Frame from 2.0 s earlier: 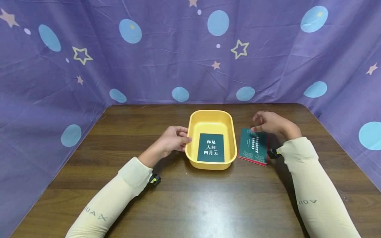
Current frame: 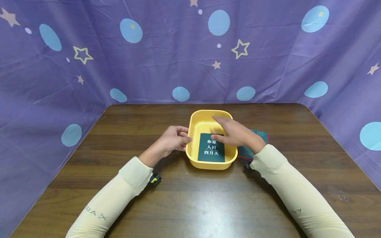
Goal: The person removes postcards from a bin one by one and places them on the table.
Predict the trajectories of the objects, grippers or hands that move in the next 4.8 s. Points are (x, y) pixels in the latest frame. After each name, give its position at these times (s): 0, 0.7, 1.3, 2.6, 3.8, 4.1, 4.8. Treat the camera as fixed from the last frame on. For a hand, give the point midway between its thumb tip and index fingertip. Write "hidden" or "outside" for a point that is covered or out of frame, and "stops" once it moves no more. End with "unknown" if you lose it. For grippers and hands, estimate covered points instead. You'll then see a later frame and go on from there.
green postcard reading 你是人间四月天: (211, 147) (211, 147) (212, 147) (212, 144) (215, 132) (221, 124) (237, 116)
right hand: (208, 127) (204, 134) (205, 143) (206, 131) (217, 112) (225, 105) (243, 94)

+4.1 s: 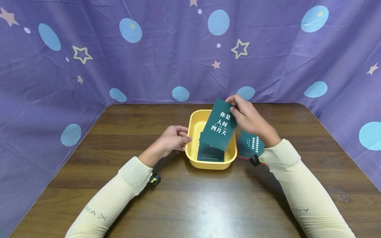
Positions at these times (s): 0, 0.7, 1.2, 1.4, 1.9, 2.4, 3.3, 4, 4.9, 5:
green postcard reading 你是人间四月天: (220, 124) (236, 116) (251, 114) (255, 116) (258, 122) (258, 130) (255, 140) (254, 142) stops
right hand: (224, 104) (243, 94) (257, 94) (260, 97) (262, 104) (259, 112) (253, 123) (247, 131) stops

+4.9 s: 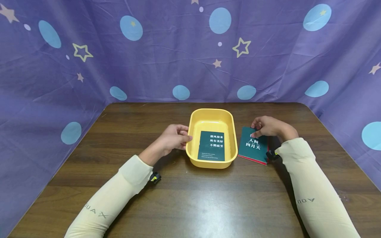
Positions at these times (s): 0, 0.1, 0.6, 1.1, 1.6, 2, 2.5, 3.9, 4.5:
right hand: (247, 132) (247, 132) (243, 122) (233, 112) (216, 117) (209, 124) (204, 134) (205, 139) (208, 127)

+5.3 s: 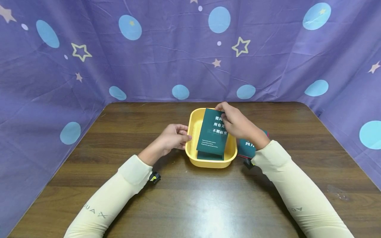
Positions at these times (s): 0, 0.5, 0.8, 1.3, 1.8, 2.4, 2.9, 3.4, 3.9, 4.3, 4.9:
green postcard reading 微风徐来 所有美好 不期而至: (213, 132) (216, 122) (221, 118) (233, 109) (246, 105) (256, 108) (258, 116) (257, 127) (254, 135) (253, 140) (253, 142)
right hand: (215, 111) (224, 102) (229, 98) (243, 89) (257, 84) (266, 89) (265, 98) (260, 108) (254, 118) (249, 127) (247, 131)

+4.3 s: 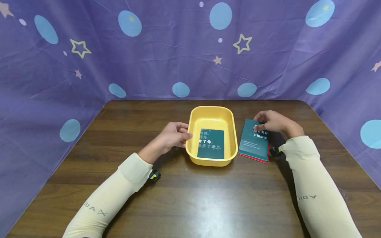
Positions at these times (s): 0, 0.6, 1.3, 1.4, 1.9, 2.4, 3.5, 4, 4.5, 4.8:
right hand: (250, 126) (248, 129) (247, 129) (247, 127) (241, 117) (229, 110) (206, 128) (206, 136) stops

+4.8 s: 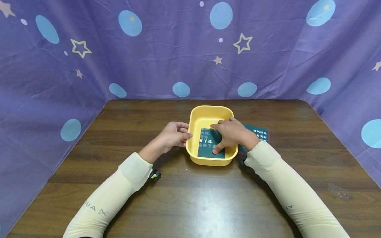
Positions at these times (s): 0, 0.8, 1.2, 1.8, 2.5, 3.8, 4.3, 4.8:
green postcard reading 有了你: (211, 143) (211, 141) (211, 138) (211, 132) (219, 121) (255, 109) (259, 117) (257, 127)
right hand: (207, 139) (206, 133) (207, 125) (211, 113) (221, 102) (262, 91) (264, 99) (259, 110)

